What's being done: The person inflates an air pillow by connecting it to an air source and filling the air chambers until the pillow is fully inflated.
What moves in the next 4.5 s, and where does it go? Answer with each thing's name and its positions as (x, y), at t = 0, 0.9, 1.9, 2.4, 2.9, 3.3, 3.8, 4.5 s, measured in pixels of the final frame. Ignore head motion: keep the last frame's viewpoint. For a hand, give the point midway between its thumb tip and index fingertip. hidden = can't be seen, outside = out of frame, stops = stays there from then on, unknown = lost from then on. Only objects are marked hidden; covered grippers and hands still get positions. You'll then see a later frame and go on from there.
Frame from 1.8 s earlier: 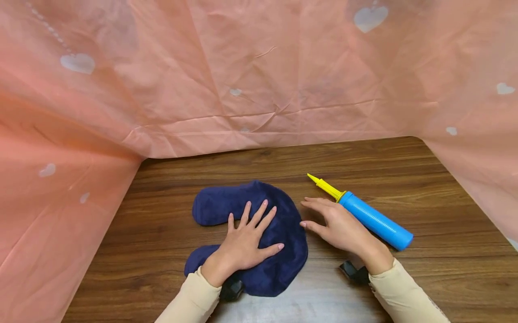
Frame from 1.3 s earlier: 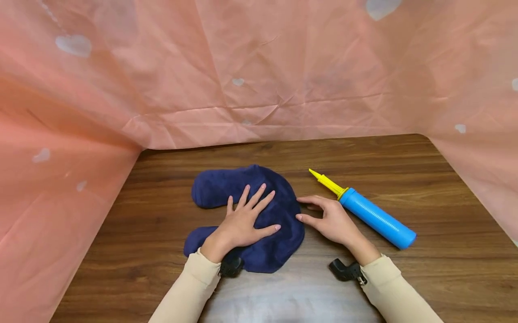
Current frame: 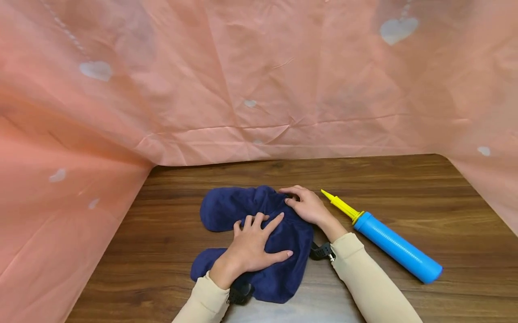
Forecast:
left hand: (292, 233) (291, 229) (289, 220) (296, 218) unknown
right hand: (287, 195) (293, 199) (301, 203) (301, 205) (304, 207) (309, 215) (309, 215) (312, 221)

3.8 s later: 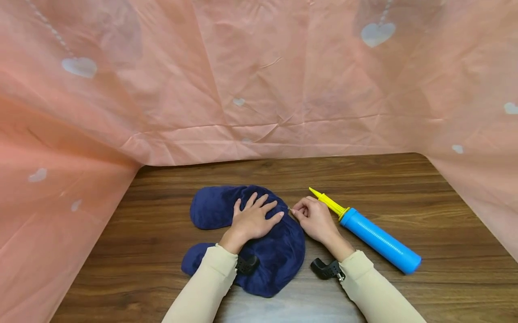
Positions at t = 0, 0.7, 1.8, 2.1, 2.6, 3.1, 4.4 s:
right hand: (298, 212) (300, 218) (311, 231) (318, 255) (316, 266) (295, 297) (294, 269)

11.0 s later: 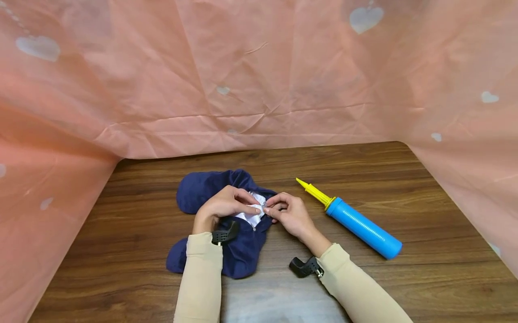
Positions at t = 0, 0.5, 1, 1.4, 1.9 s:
right hand: (270, 208) (275, 208) (273, 208) (278, 205) (328, 199)

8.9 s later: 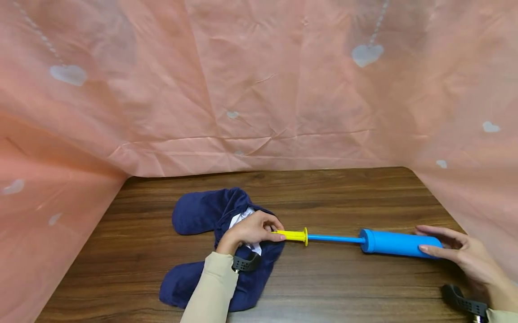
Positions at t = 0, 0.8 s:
blue hand pump with yellow nozzle: (376, 241) (336, 237)
right hand: (418, 235) (371, 232)

